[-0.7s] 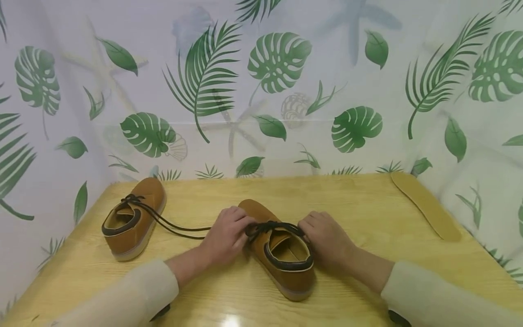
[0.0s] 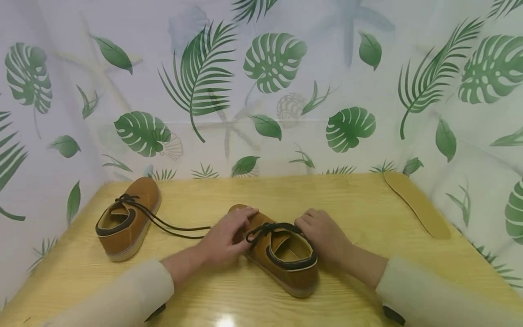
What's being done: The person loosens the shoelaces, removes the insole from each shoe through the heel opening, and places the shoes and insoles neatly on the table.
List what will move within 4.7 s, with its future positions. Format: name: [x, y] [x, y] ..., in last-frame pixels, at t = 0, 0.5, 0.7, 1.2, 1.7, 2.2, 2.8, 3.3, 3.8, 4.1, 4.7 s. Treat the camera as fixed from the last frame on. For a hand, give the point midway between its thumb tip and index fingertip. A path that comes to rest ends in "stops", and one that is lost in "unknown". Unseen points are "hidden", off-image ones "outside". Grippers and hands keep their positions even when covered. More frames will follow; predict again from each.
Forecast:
brown leather shoe: [276, 252] [278, 250] [281, 254] [285, 258] stops
black shoelace: [268, 229] [270, 228] [271, 230] [275, 234] stops
left hand: [264, 225] [264, 235] [269, 229] [273, 233] stops

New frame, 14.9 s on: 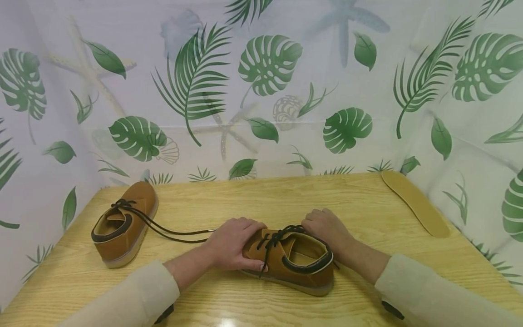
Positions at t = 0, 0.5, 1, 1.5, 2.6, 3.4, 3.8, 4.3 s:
right hand: [311, 226] [301, 220] [299, 223] [300, 224] [304, 222] [308, 221] stops

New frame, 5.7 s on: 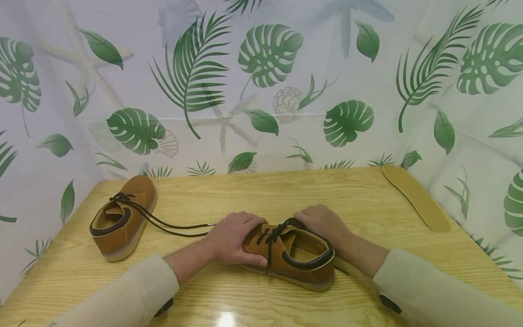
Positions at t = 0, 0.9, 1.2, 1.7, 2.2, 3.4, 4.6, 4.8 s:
right hand: [302, 218] [306, 219] [308, 220] [310, 221] [311, 224] [315, 217] [285, 225] [285, 226]

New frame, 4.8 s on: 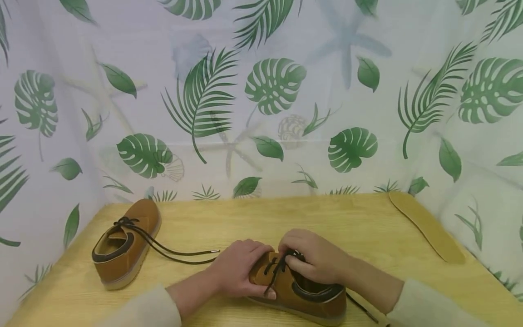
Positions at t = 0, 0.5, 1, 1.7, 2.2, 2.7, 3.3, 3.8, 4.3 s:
black shoelace: [284, 256] [286, 253] [287, 252] [292, 249] [305, 242] [314, 243] [309, 252] [309, 252] [291, 256]
right hand: [290, 251] [292, 244] [294, 237] [299, 224] [319, 209] [343, 209] [343, 212] [302, 225] [291, 252]

